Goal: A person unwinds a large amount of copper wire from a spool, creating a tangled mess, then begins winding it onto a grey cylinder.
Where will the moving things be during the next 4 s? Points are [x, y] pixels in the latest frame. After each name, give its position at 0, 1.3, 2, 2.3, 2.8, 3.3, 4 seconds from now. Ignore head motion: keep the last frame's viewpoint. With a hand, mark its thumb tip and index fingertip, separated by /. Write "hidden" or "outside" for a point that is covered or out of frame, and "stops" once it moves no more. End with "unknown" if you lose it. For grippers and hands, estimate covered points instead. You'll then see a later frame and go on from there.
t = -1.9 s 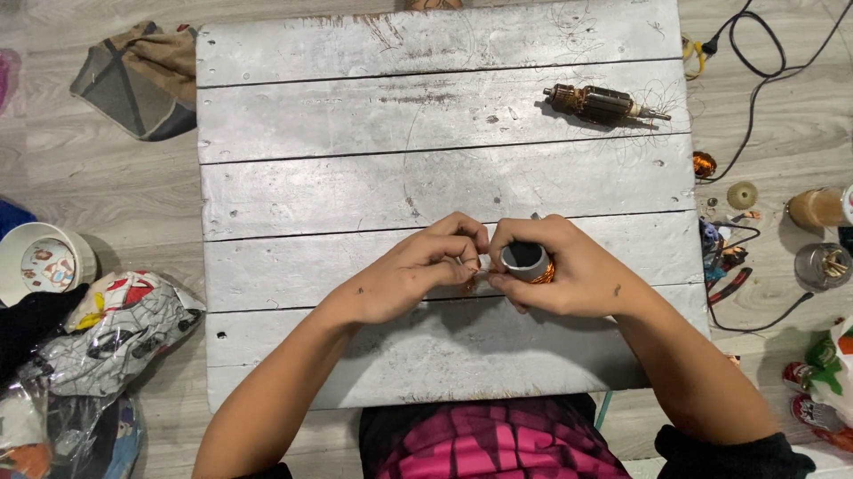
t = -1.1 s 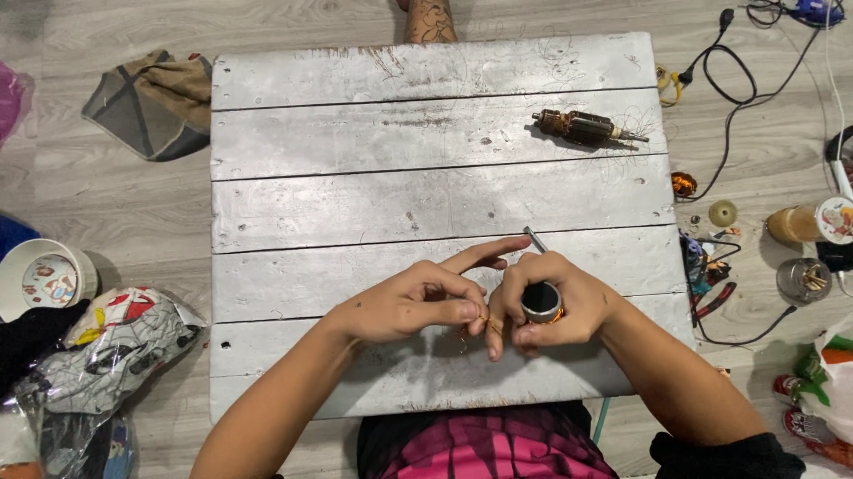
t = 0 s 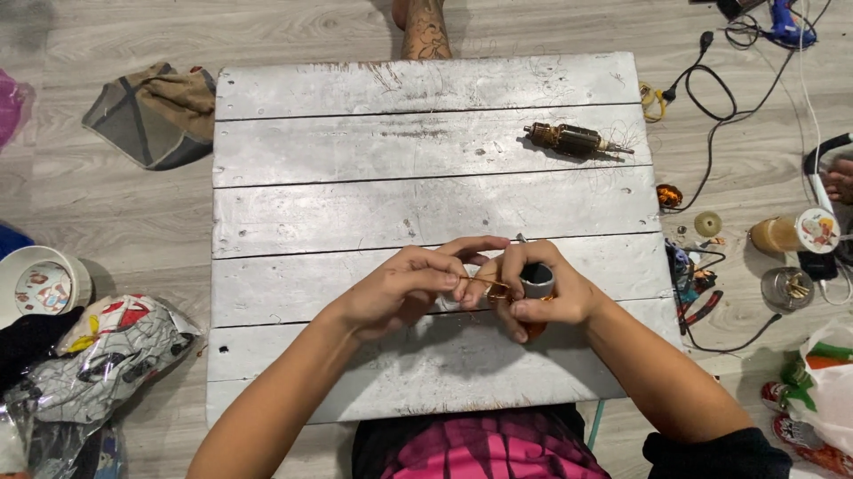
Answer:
grey cylinder wound with copper wire: [536, 293] [530, 260] [500, 274] [508, 253] [514, 246] [520, 243] [508, 254]
tangle of thin copper wire: [485, 289] [457, 271] [446, 269] [448, 266] [455, 261] [455, 262] [438, 258]
left hand: [461, 283]/[457, 306] [460, 281]/[474, 263] [455, 284]/[463, 255] [455, 272]/[465, 254] [466, 265]/[481, 244] [467, 271]/[480, 247] [463, 255]/[466, 232]
right hand: [512, 307]/[520, 297] [497, 261]/[495, 248] [472, 274]/[478, 255] [497, 259]/[487, 229] [489, 259]/[483, 228] [488, 249]/[486, 223] [478, 261]/[497, 232]

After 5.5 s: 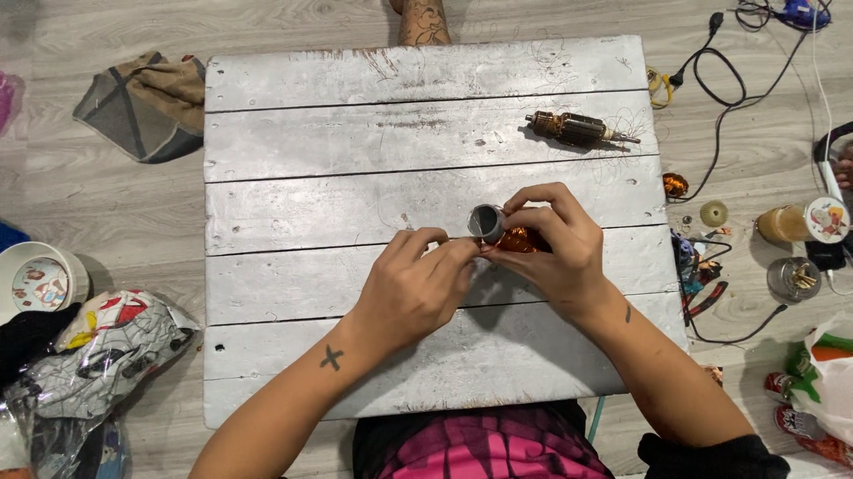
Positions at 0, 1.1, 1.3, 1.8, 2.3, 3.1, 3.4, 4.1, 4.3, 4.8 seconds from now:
grey cylinder wound with copper wire: [508, 233] [493, 252] [492, 253] [491, 256] [489, 254] [513, 244] [518, 242] [520, 244] [520, 248] [521, 252]
tangle of thin copper wire: [469, 255] [459, 278] [458, 283] [456, 274] [430, 271] [435, 237] [439, 237] [444, 244] [445, 244] [451, 245]
left hand: [466, 263]/[475, 247] [465, 270]/[471, 258] [465, 267]/[471, 250] [459, 254]/[432, 271] [455, 260]/[464, 247] [402, 206]/[424, 205] [405, 208]/[430, 201] [453, 244]/[449, 218] [457, 244]/[453, 223] [460, 250]/[457, 243]
right hand: [481, 240]/[507, 222] [479, 273]/[491, 265] [481, 275]/[488, 263] [480, 273]/[485, 268] [474, 265]/[487, 257] [488, 252]/[520, 209] [497, 249]/[507, 210] [498, 256]/[506, 219] [498, 261]/[505, 224] [504, 268]/[511, 225]

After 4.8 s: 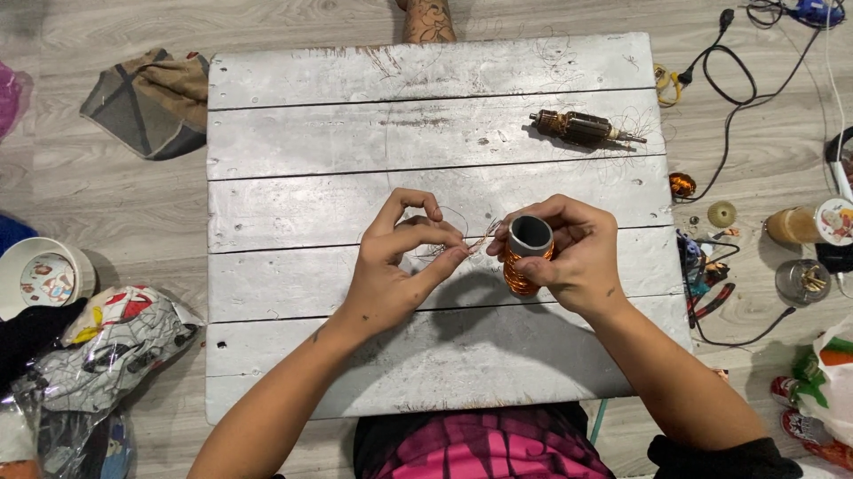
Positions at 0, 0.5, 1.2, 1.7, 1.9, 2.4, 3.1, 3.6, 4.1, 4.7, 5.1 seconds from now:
grey cylinder wound with copper wire: [526, 253] [521, 252] [520, 271] [512, 248] [509, 246] [495, 245] [474, 243] [492, 229] [493, 233] [485, 241] [476, 246]
left hand: [465, 251]/[462, 244] [455, 250]/[460, 249] [474, 278]/[472, 268] [445, 236]/[441, 242] [450, 232]/[450, 235] [454, 236]/[451, 239] [456, 265]/[468, 260] [474, 253]/[479, 244] [469, 238]/[471, 214] [467, 261]/[471, 197] [476, 266]/[455, 214]
right hand: [509, 269]/[517, 226] [491, 275]/[516, 232] [484, 297]/[514, 251] [483, 266]/[505, 220] [478, 262]/[500, 215] [462, 251]/[493, 228] [468, 259]/[465, 234] [477, 254]/[484, 227] [466, 251]/[484, 220] [458, 268]/[475, 206] [461, 272]/[466, 221]

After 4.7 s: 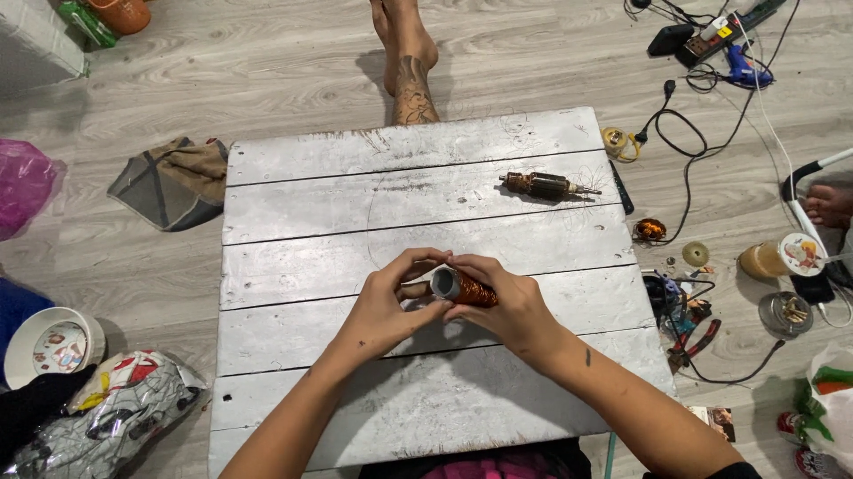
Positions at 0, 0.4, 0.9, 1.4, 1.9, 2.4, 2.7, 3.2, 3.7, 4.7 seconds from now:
grey cylinder wound with copper wire: [464, 289] [456, 293] [450, 290] [448, 293] [456, 309] [448, 301] [447, 296] [456, 304] [438, 279] [442, 290]
left hand: [448, 306]/[448, 252] [457, 311]/[436, 267] [456, 308]/[449, 274] [444, 304]/[440, 274] [447, 309]/[440, 283] [439, 296]/[437, 273] [433, 290]/[426, 271] [441, 308]/[449, 274] [418, 264]/[428, 241] [405, 261]/[426, 243]
right hand: [442, 314]/[453, 259] [446, 318]/[447, 272] [443, 315]/[464, 308] [460, 311]/[450, 304] [467, 313]/[457, 306] [462, 303]/[462, 296] [470, 294]/[472, 289] [470, 294]/[468, 284] [475, 290]/[475, 286] [472, 285]/[465, 282]

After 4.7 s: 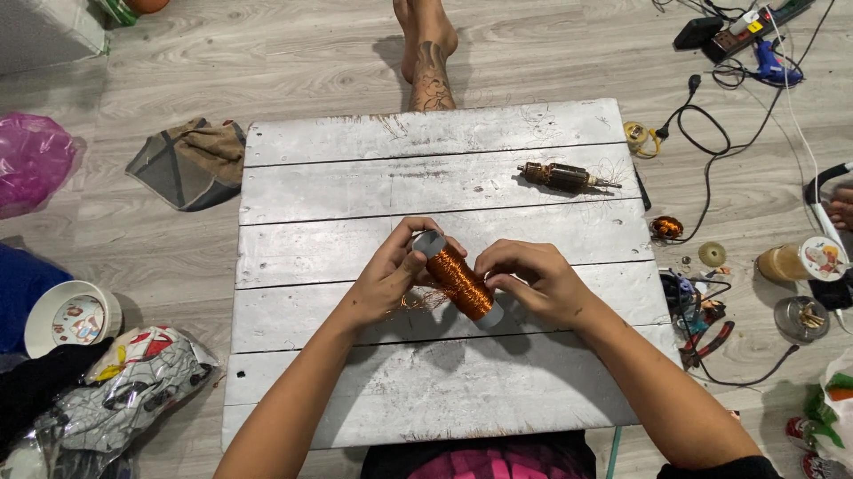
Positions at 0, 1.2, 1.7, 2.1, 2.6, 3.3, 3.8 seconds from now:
grey cylinder wound with copper wire: [457, 279] [447, 254] [438, 247] [420, 216] [403, 203] [379, 202] [465, 228]
tangle of thin copper wire: [426, 298] [436, 280] [451, 275] [464, 271] [466, 284] [456, 295] [462, 291]
left hand: [421, 249]/[442, 232] [402, 223]/[424, 215] [387, 218]/[409, 208] [366, 210]/[378, 195] [356, 206]/[364, 185] [316, 215]/[328, 184] [433, 231]/[442, 198]
right hand: [488, 276]/[480, 273] [484, 260]/[482, 263] [486, 270]/[485, 273] [503, 280]/[512, 281] [493, 288]/[530, 305] [473, 304]/[495, 301] [488, 248]/[477, 179]

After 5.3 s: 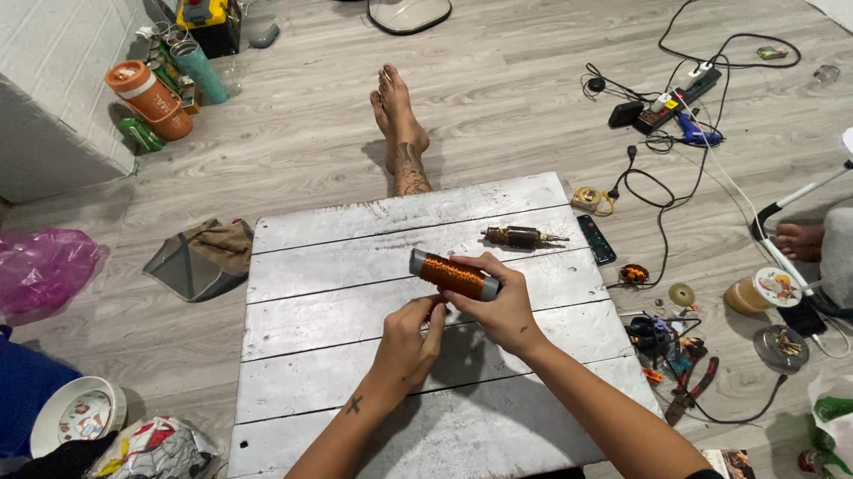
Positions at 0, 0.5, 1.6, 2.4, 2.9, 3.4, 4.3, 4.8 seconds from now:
grey cylinder wound with copper wire: [453, 275] [444, 299] [402, 293] [399, 300] [371, 290] [362, 288] [389, 310] [354, 291]
tangle of thin copper wire: [441, 303] hidden [443, 315] [439, 324] [421, 313] [420, 301] [426, 290] [420, 307]
left hand: [444, 303]/[448, 307] [438, 322]/[452, 281] [425, 313]/[407, 280] [431, 322]/[416, 310] [416, 298]/[396, 303] [403, 290]/[390, 295] [424, 304]/[416, 305] [398, 287]/[383, 295]
right hand: [442, 295]/[453, 256] [438, 319]/[435, 285] [432, 314]/[426, 313] [433, 327]/[424, 310] [437, 318]/[425, 297] [440, 310]/[432, 291] [439, 308]/[433, 277] [455, 295]/[435, 278]

